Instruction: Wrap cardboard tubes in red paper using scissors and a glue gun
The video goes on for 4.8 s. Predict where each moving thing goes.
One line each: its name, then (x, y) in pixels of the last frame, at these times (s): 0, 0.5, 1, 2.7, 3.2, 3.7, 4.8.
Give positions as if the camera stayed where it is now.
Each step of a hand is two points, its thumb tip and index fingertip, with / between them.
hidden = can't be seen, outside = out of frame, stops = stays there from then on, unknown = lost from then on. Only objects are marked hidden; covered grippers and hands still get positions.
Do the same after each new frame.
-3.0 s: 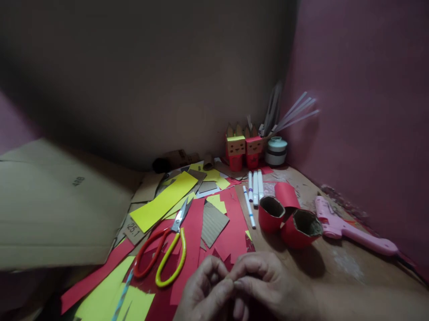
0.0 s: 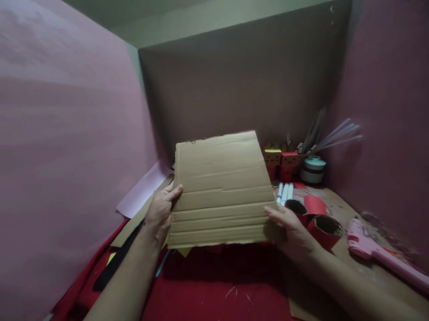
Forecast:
large brown cardboard sheet: (220, 191) (224, 178) (218, 185) (228, 170) (224, 164) stops
scissors with red and yellow handles: hidden hidden hidden (191, 234) (200, 241) (211, 249) (212, 249)
left hand: (187, 187)/(189, 180) (206, 203)/(204, 199) unknown
right hand: (265, 208)/(258, 196) (246, 220)/(245, 219) (251, 220)/(248, 205) (256, 218)/(253, 209) (254, 213)/(251, 198) (248, 210)/(247, 198) (246, 212)/(246, 200)

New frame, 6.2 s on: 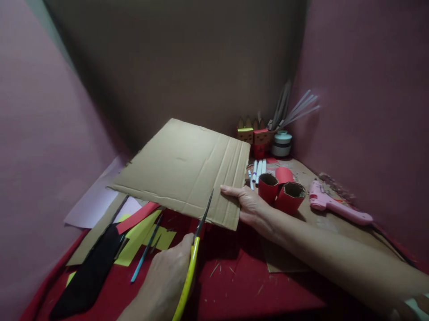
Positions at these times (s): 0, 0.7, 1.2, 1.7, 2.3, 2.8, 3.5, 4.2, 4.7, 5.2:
large brown cardboard sheet: (189, 171) (186, 166) (191, 171) (189, 176) (194, 172) (194, 171) (188, 174) (183, 177) (183, 182) (190, 181)
scissors with red and yellow handles: (196, 241) (200, 239) (204, 237) (195, 234) (196, 240) (200, 228) (197, 234) (196, 238) (194, 237) (198, 227)
left hand: (186, 259)/(194, 253) (191, 238)/(197, 256) (193, 253)/(197, 247) (195, 247)/(200, 258) (196, 238)/(205, 260) (204, 236)/(210, 247) (208, 238)/(208, 251) (208, 248)/(210, 256) (210, 251)/(207, 259) (208, 238)/(205, 245)
right hand: (221, 189)/(221, 186) (221, 189)/(224, 185) (225, 191)/(226, 186) (215, 203)/(216, 195) (214, 202)/(217, 194) (213, 209)/(214, 196) unknown

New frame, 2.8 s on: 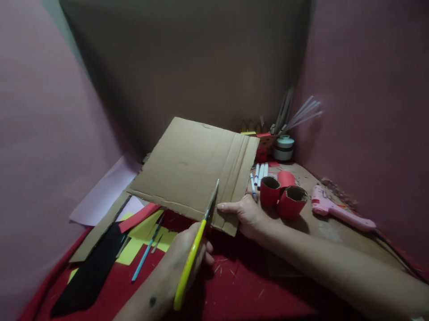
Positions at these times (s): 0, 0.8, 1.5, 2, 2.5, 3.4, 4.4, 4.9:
large brown cardboard sheet: (198, 171) (192, 174) (187, 176) (187, 181) (194, 181) (189, 186) (188, 190) (196, 197)
scissors with red and yellow handles: (202, 228) (198, 234) (198, 238) (196, 237) (200, 227) (199, 240) (204, 229) (201, 232)
left hand: (205, 237)/(212, 248) (209, 238)/(209, 252) (210, 248)/(211, 257) (212, 251)/(208, 260) (209, 238)/(207, 245) (206, 242)/(205, 244) (209, 237)/(208, 236) (208, 233)/(210, 240)

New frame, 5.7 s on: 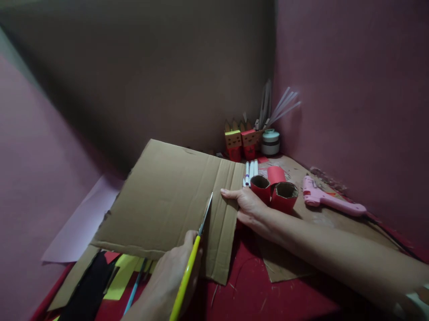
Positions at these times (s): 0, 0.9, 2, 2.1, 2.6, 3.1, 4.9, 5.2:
large brown cardboard sheet: (173, 205) (174, 206) (172, 209) (172, 210) (170, 201) (165, 202) (174, 175) (157, 169)
scissors with red and yellow handles: (197, 241) (198, 234) (199, 229) (199, 229) (196, 225) (194, 222) hidden hidden
left hand: (198, 248)/(198, 247) (202, 231)/(209, 235) (203, 222)/(204, 236) (206, 222)/(205, 234) (205, 221)/(204, 224) (202, 229)/(200, 221) unknown
right hand: (220, 192)/(221, 186) (220, 185)/(221, 179) (220, 189)/(223, 181) (221, 189)/(223, 182) (218, 177)/(221, 177) (217, 178)/(218, 176) (219, 168)/(219, 166) (219, 184)/(211, 175)

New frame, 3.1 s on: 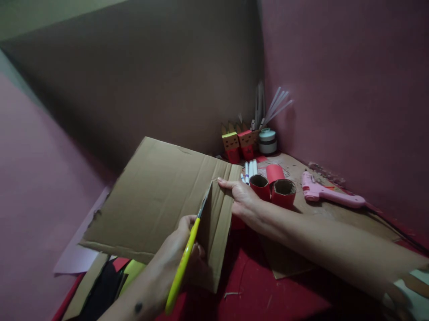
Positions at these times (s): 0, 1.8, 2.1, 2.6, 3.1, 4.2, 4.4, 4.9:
large brown cardboard sheet: (168, 207) (174, 180) (154, 177) (186, 179) (218, 132) (218, 157) (218, 161) (211, 167)
scissors with red and yellow handles: (196, 225) hidden hidden (66, 228) (193, 243) (210, 222) (209, 221) (209, 219)
right hand: (216, 180)/(217, 178) (217, 170)/(217, 168) (216, 186)/(208, 178) (224, 186)/(227, 187) (221, 164)/(223, 162) (219, 189)/(226, 190) (220, 188)/(226, 189) (216, 195)/(223, 192)

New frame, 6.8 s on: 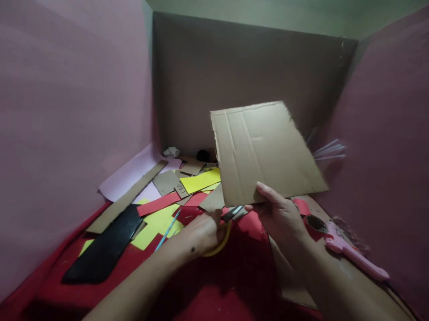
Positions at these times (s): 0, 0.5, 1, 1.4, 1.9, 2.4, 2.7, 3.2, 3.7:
large brown cardboard sheet: (263, 153) (190, 151) (169, 151) (152, 151) stops
scissors with red and yellow handles: (223, 223) (212, 238) stops
narrow brown cardboard strip: (213, 200) (213, 200) (213, 200) (213, 200) (235, 189) (254, 179) (256, 182) (245, 190) (265, 194)
left hand: (229, 222)/(229, 216) (184, 173)/(180, 171) unknown
right hand: (258, 185)/(258, 189) (215, 198)/(210, 205) (238, 217)/(237, 220) (247, 210)/(242, 216) (243, 212)/(239, 218) (244, 202)/(240, 201) (246, 209)/(239, 204) (249, 220)/(237, 202) (261, 211)/(244, 207)

